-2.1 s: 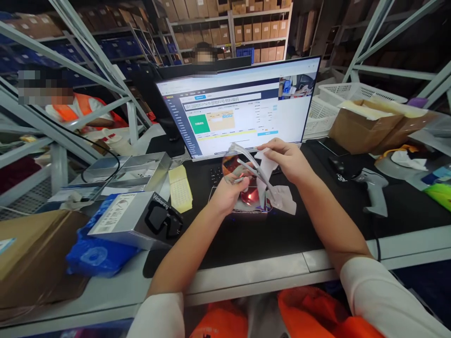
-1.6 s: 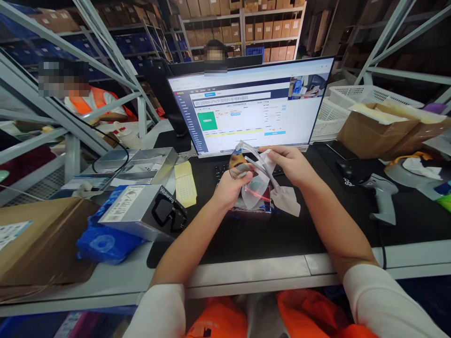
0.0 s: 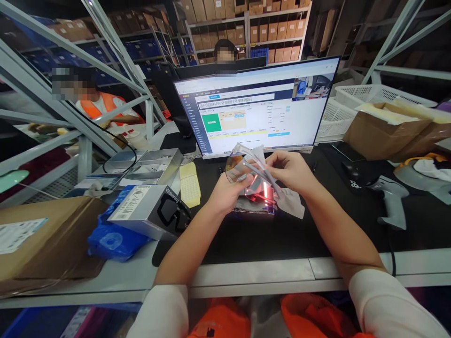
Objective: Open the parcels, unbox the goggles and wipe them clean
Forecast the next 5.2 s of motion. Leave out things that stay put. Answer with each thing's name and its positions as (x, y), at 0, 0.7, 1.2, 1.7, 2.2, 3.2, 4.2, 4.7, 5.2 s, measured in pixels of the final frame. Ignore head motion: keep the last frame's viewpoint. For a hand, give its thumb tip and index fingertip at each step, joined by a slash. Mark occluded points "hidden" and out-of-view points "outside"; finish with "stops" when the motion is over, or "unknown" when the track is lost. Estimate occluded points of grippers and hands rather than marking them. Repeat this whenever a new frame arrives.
mirrored-lens goggles with grey frame: (252, 175) (239, 179) (243, 175) (250, 178) (251, 178) (243, 174) (239, 157) (221, 144) (224, 149)
white tissue sheet: (259, 164) (265, 167) (268, 168) (268, 165) (265, 166) (267, 172) (272, 172) hidden hidden
left hand: (255, 176)/(258, 166) (239, 173)/(248, 166) (243, 173)/(251, 167) (251, 178)/(252, 167) (252, 180)/(252, 168) (240, 169)/(256, 166) (233, 156)/(243, 159) (221, 155)/(234, 154) (227, 156)/(236, 154)
right hand: (259, 170)/(267, 171) (272, 163)/(278, 161) (273, 165)/(279, 171) (272, 161)/(280, 166) (271, 161)/(279, 167) (269, 162)/(278, 167) (284, 158)/(291, 167) unknown

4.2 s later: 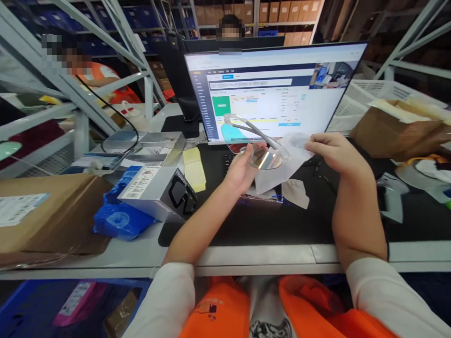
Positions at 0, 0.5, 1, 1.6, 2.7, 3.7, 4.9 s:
mirrored-lens goggles with grey frame: (257, 143) (242, 127) (244, 133) (258, 146) (263, 139) (277, 162) (287, 171)
white tissue sheet: (288, 161) hidden hidden (288, 170) (284, 168) (272, 148) (275, 146)
left hand: (252, 140)/(261, 146) (243, 138)/(252, 139) (249, 139)/(254, 140) (259, 150)/(257, 146) (262, 147)/(251, 150) (273, 165)/(265, 149) (280, 175)/(278, 163)

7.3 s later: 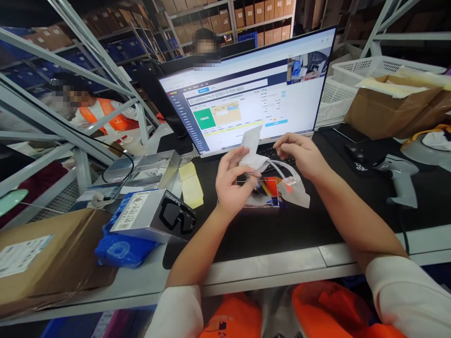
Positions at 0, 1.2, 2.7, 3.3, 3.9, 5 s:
mirrored-lens goggles with grey frame: (268, 179) (267, 178) (257, 169) (278, 195) (275, 185) (235, 169)
white tissue sheet: (252, 152) (254, 155) (259, 153) (267, 186) (259, 162) (233, 154)
left hand: (261, 178)/(256, 172) (256, 176)/(247, 179) (252, 168)/(245, 162) (266, 184)/(274, 176) (261, 177)/(266, 172) (241, 167)/(229, 172)
right hand: (274, 151)/(273, 155) (269, 169)/(276, 176) (262, 165)/(267, 173) (267, 179)/(273, 179) (262, 165)/(274, 168) (248, 175)/(257, 185)

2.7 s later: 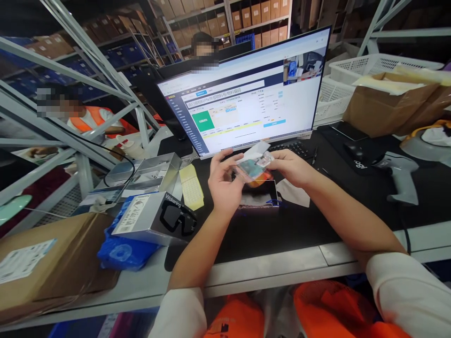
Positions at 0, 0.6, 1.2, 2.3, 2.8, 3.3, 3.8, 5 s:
mirrored-lens goggles with grey frame: (255, 169) (277, 195) (273, 185) (233, 170) (233, 170) (235, 166) (281, 192) (246, 146)
white tissue sheet: (256, 153) (265, 186) (257, 162) (231, 155) (241, 158) (237, 157) (257, 163) (246, 161)
left hand: (250, 168)/(243, 163) (264, 184)/(272, 176) (259, 177)/(264, 172) (239, 167)/(227, 172) (241, 166)/(233, 165) (243, 164)/(235, 152) (273, 188)/(259, 152) (236, 152)/(234, 161)
right hand: (260, 165)/(265, 173) (265, 179)/(272, 179) (260, 165)/(272, 168) (246, 176)/(256, 185) (246, 175)/(255, 184) (249, 176)/(260, 185) (270, 180)/(273, 174) (252, 143)/(259, 148)

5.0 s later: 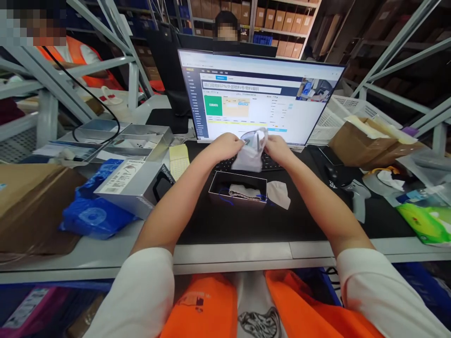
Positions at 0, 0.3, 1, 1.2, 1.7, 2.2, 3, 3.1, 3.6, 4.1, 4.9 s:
mirrored-lens goggles with grey frame: (254, 143) (253, 140) (261, 142) (262, 142) (275, 130) (275, 147) (269, 165) (269, 167) (266, 175) (272, 179) (270, 166)
white tissue sheet: (249, 156) (244, 158) (254, 157) (254, 157) (273, 145) (278, 168) (267, 184) (266, 187) (264, 193) (273, 195) (270, 178)
left hand: (242, 145)/(239, 153) (242, 139)/(240, 147) (249, 138)/(244, 147) (253, 137)/(245, 145) (259, 123)/(253, 133) (270, 156)/(270, 153) (264, 167)/(260, 173) (264, 169)/(258, 176) (264, 182)/(267, 171) (266, 184)/(272, 174) (261, 162)/(268, 160)
right hand: (259, 142)/(264, 149) (259, 138)/(264, 144) (266, 138)/(270, 146) (268, 139)/(274, 147) (285, 127)/(289, 136) (286, 143)/(288, 153) (284, 176)/(274, 173) (279, 177)/(274, 180) (277, 183)/(279, 184) (280, 185)/(290, 184) (281, 165)/(285, 172)

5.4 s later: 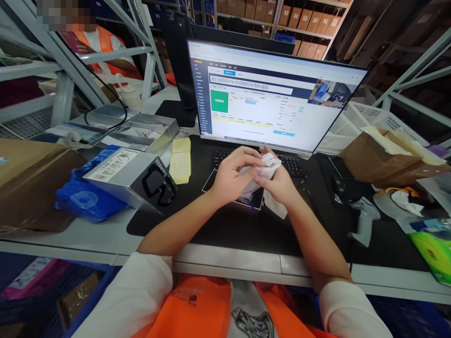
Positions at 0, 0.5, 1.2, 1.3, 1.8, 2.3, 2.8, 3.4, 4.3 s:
mirrored-lens goggles with grey frame: (262, 171) (271, 174) (277, 190) (275, 195) (279, 195) (324, 173) (324, 168) (268, 174) (269, 168)
white tissue sheet: (261, 176) (267, 176) (275, 194) (273, 198) (278, 198) (317, 174) (320, 165) (268, 174) (271, 166)
grey drawstring pouch: (242, 196) (242, 196) (238, 187) (241, 178) (254, 175) (260, 181) (266, 182) (246, 168) (259, 170)
left hand: (262, 168)/(264, 167) (254, 168)/(260, 162) (235, 168)/(235, 171) (239, 154)/(242, 157) (251, 157)/(266, 158) (251, 173)/(269, 170) (273, 177)/(282, 162) (241, 173)/(255, 155) (247, 167)/(258, 145)
right hand: (254, 177)/(263, 146) (271, 166)/(267, 161) (271, 175)/(263, 177) (271, 185)/(259, 181) (275, 189)/(265, 194) (361, 149)/(336, 151) (362, 185)/(328, 168) (269, 177)/(256, 162) (281, 159)/(276, 173)

